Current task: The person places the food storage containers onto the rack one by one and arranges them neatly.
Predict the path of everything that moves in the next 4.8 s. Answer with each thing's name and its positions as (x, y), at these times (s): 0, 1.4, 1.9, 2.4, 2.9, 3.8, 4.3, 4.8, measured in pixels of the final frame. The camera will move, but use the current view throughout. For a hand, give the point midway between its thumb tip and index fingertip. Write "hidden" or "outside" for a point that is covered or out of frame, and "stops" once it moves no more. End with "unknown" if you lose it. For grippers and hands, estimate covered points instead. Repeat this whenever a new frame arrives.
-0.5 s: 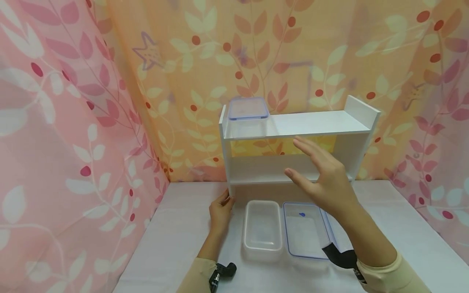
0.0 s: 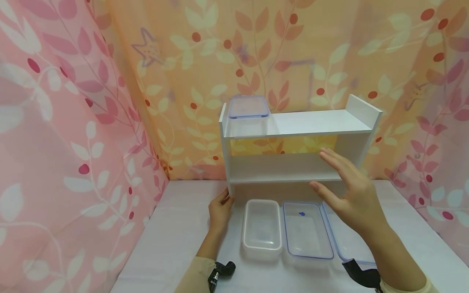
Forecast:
large clear container with blue-rimmed lid: (349, 238) (349, 238) (349, 238) (349, 238) (349, 238) (349, 238) (359, 233) (360, 234)
right hand: (317, 172) (355, 214) (359, 220) (361, 225) (363, 233) (368, 247) (367, 251) (365, 252)

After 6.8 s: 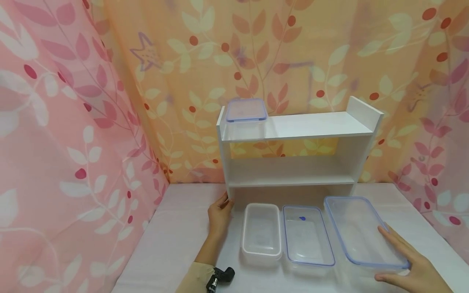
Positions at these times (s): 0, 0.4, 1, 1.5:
large clear container with blue-rimmed lid: (364, 235) (367, 232) (372, 223) hidden
right hand: (380, 253) (384, 249) (396, 239) unknown

